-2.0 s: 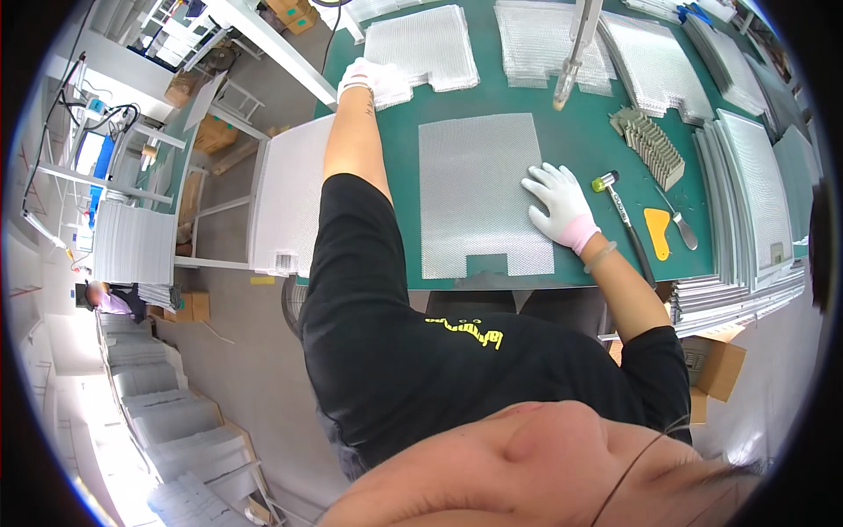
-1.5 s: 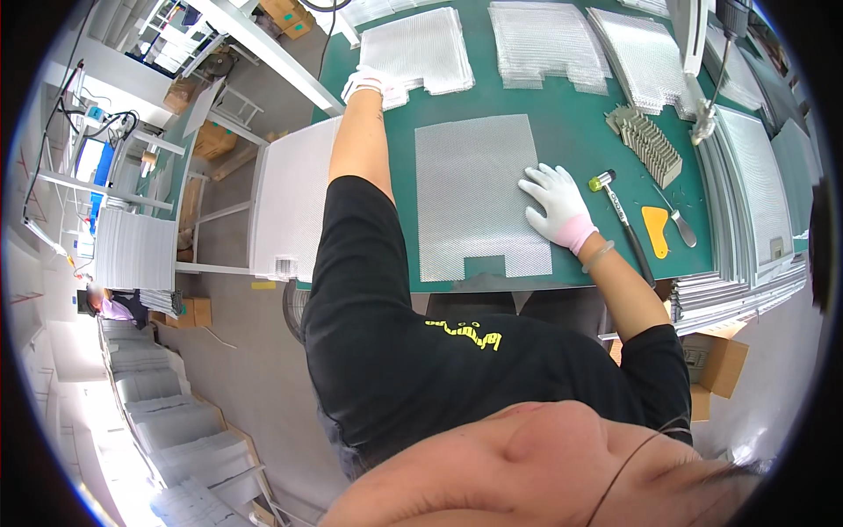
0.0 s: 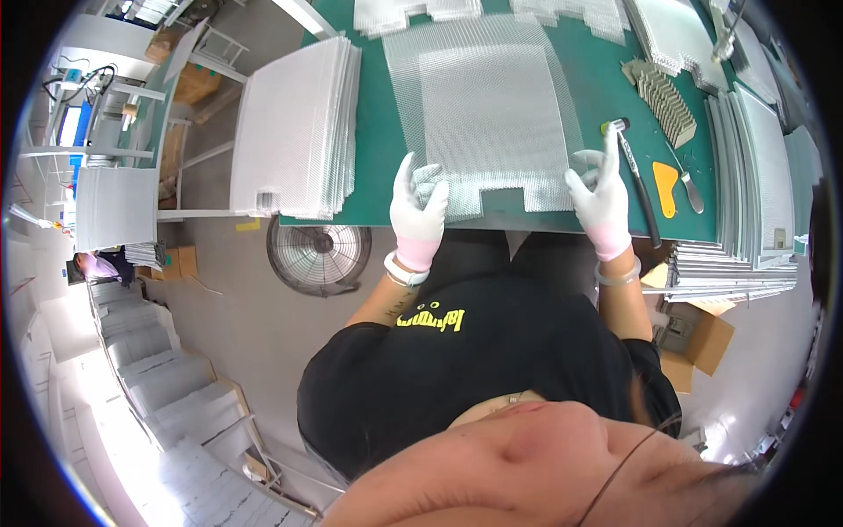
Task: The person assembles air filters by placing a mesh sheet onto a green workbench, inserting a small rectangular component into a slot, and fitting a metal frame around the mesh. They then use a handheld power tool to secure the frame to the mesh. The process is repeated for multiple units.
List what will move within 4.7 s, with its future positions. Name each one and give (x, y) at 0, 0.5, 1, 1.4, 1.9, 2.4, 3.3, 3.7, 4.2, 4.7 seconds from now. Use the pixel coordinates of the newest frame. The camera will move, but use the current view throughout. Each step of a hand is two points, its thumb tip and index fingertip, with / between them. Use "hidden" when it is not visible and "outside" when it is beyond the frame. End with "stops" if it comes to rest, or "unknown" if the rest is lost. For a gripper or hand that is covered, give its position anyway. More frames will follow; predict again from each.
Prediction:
fine notched mesh sheet: (481, 105) (489, 121) (489, 123) (488, 122) (490, 123) (490, 123) hidden hidden hidden hidden
fine notched mesh sheet: (569, 9) hidden hidden hidden outside (514, 14) (489, 123) (490, 127) (488, 129) (494, 125)
left hand: (442, 181)/(411, 151) (451, 181)/(418, 149) (453, 182)/(419, 149) (450, 184)/(431, 148) (406, 175)/(396, 165) (400, 100)/(441, 68) (462, 171)/(432, 132) (465, 174)/(436, 135) (461, 173)/(435, 135) (472, 176)/(446, 135)
right hand: (572, 173)/(612, 125) (558, 177)/(578, 137) (557, 180)/(567, 146) (559, 176)/(565, 151) (550, 19)/(539, 2) (531, 55)/(512, 34) (557, 177)/(577, 131) (553, 177)/(568, 138) (557, 175)/(564, 148) (445, 13)/(455, 3)

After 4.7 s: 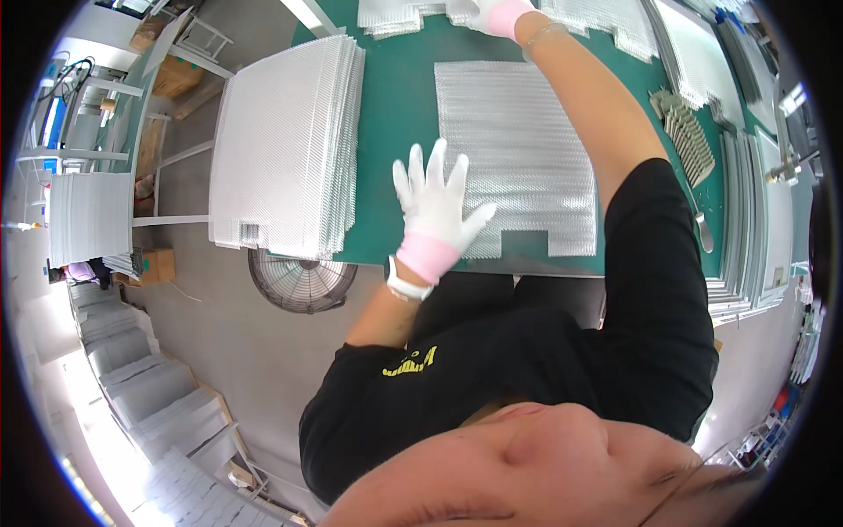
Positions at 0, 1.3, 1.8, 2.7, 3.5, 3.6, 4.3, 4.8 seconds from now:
fine notched mesh sheet: (421, 8) outside (415, 0) outside outside outside (528, 149) (518, 160)
left hand: (488, 210)/(462, 162) (466, 227)/(457, 179) (460, 238)/(452, 190) (451, 236)/(442, 190) (461, 240)/(453, 196) (463, 237)/(457, 194) (473, 172)/(428, 117) (467, 171)/(428, 125)
right hand: (464, 18)/(474, 7) outside (449, 5)/outside outside outside outside (592, 230)/(602, 194) (575, 221)/(585, 189)

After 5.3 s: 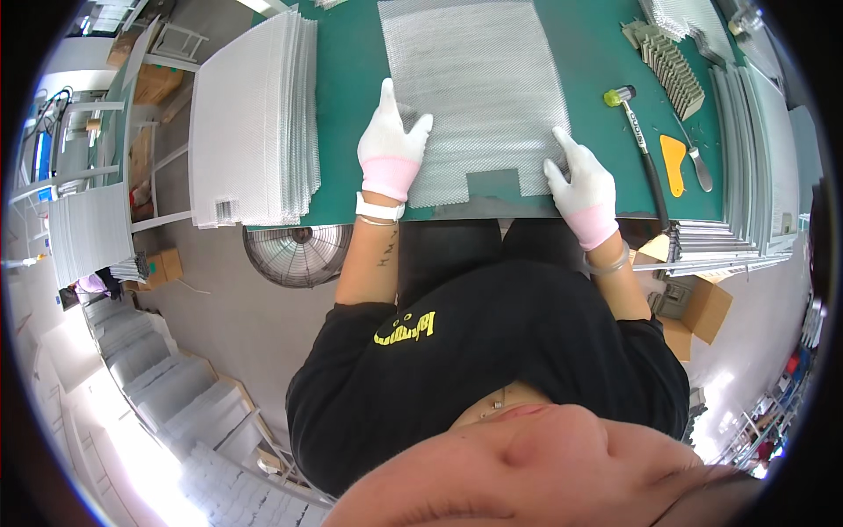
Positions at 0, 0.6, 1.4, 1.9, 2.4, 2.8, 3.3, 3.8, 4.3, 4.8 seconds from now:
coarse notched mesh sheet: (685, 16) (689, 20) (672, 8) (478, 56) (476, 89) (475, 97) (480, 93) (485, 134) stops
gray rectangular plastic latch: hidden hidden hidden hidden hidden hidden hidden (690, 108) (695, 111) (496, 272)
left hand: (430, 118)/(386, 82) (427, 118)/(420, 82) (515, 166)/(517, 127) (439, 165)/(412, 120) (449, 165)/(413, 122) (452, 163)/(418, 122) (446, 162)/(433, 112) (481, 279)/(489, 266) (455, 225)/(470, 220) (459, 224)/(472, 229)
right hand: (549, 164)/(556, 128) (656, 10)/(673, 10) (686, 31)/(726, 22) (597, 159)/(637, 92) (557, 169)/(568, 127) (550, 166)/(560, 130) (679, 117)/(675, 96) (701, 113)/(694, 95) (704, 112)/(703, 103) (506, 272)/(496, 258)

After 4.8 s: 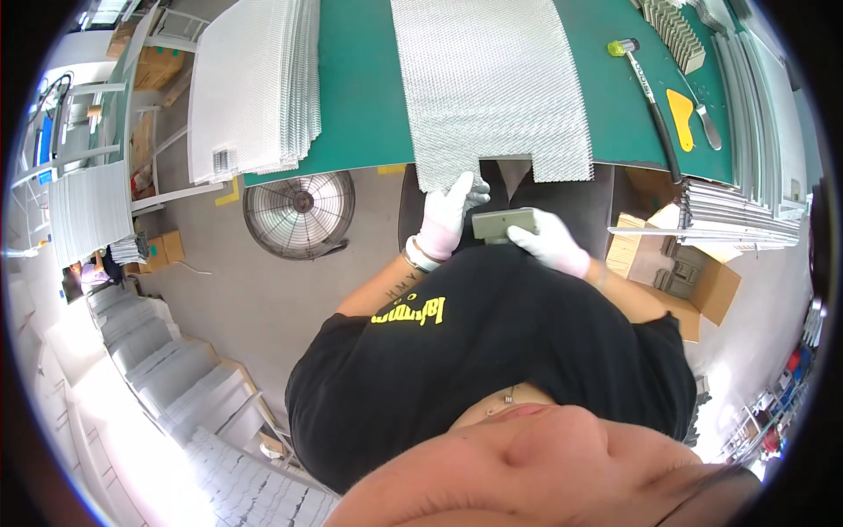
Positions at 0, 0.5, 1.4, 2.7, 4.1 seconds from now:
coarse notched mesh sheet: (490, 82) (490, 84) (488, 79) (516, 56) (550, 61)
gray rectangular plastic latch: (503, 225) (506, 187) (508, 182) (537, 126) (556, 136)
bendable metal frame strip: (685, 233) (685, 233) (685, 233) (686, 236) (599, 232)
left hand: (464, 176)/(477, 182) (472, 183)/(483, 184) (499, 219)/(507, 213) (526, 99)/(549, 73) (443, 151)/(416, 113)
right hand: (514, 224)/(503, 211) (511, 188)/(496, 187) (514, 185)/(497, 190) (541, 212)/(538, 189) (649, 45)/(633, 36)

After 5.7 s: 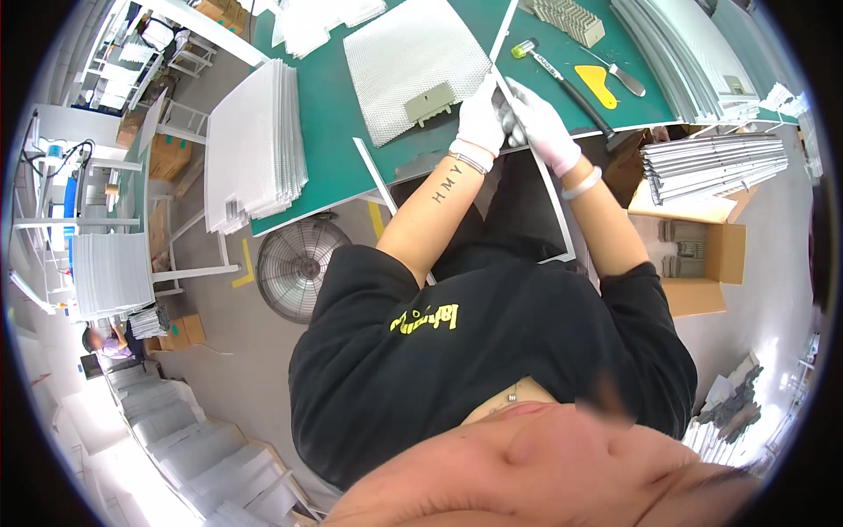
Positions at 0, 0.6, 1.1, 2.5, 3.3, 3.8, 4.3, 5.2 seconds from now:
coarse notched mesh sheet: (415, 63) (415, 63) (406, 27) outside (392, 65) (294, 35) (426, 177) (373, 43)
gray rectangular plastic latch: (429, 103) (429, 103) (433, 81) (385, 71) (402, 118) (403, 118) (405, 118) (379, 90)
bendable metal frame strip: (553, 204) (551, 189) (564, 175) (426, 139) (432, 138) (386, 102) (422, 122) (420, 126)
left hand: (487, 77)/(499, 75) (365, 137)/(362, 126) (374, 115)/(351, 91) (349, 111)/(341, 100) (361, 132)/(353, 118) (304, 133)/(299, 117) (388, 187)/(400, 165) (270, 63)/(255, 59)
right hand: (511, 101)/(500, 89) (487, 75)/(493, 78) (531, 63)/(526, 61) (478, 58)/(470, 42) (496, 78)/(490, 55) outside/(524, 13) (597, 251)/(611, 198) (479, 123)/(503, 95)

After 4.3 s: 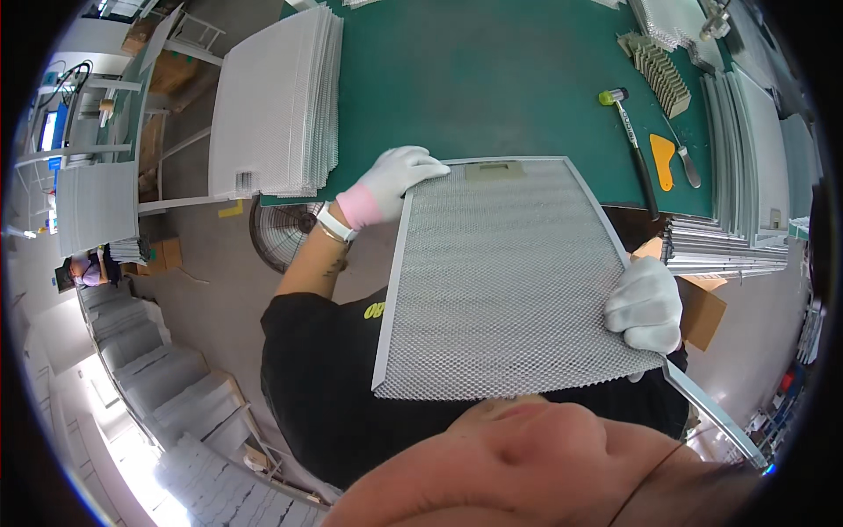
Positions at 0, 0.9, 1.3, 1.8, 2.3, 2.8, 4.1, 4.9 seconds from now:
coarse notched mesh sheet: (507, 270) (505, 78) (522, 100) (507, 267) (508, 268) (510, 261) (505, 212) (508, 104)
gray rectangular plastic latch: (494, 170) (495, 151) (497, 157) (492, 167) (495, 166) (498, 164) (485, 152) (491, 169)
bendable metal frame strip: (498, 159) (493, 159) (495, 161) (495, 156) (541, 156) (523, 154) (485, 149) (492, 176)
left hand: (427, 192)/(446, 174) (344, 46)/(321, 31) (358, 98)/(355, 77) (440, 209)/(459, 179) (503, 173)/(525, 155) (464, 159)/(492, 154) (363, 306)/(373, 249) (362, 86)/(368, 72)
right hand: (615, 383)/(642, 329) (537, 150)/(570, 129) (681, 91)/(677, 91) (634, 339)/(658, 320) (647, 333)/(650, 316) (652, 317)/(658, 301) (663, 257)/(669, 231) (672, 107)/(661, 55)

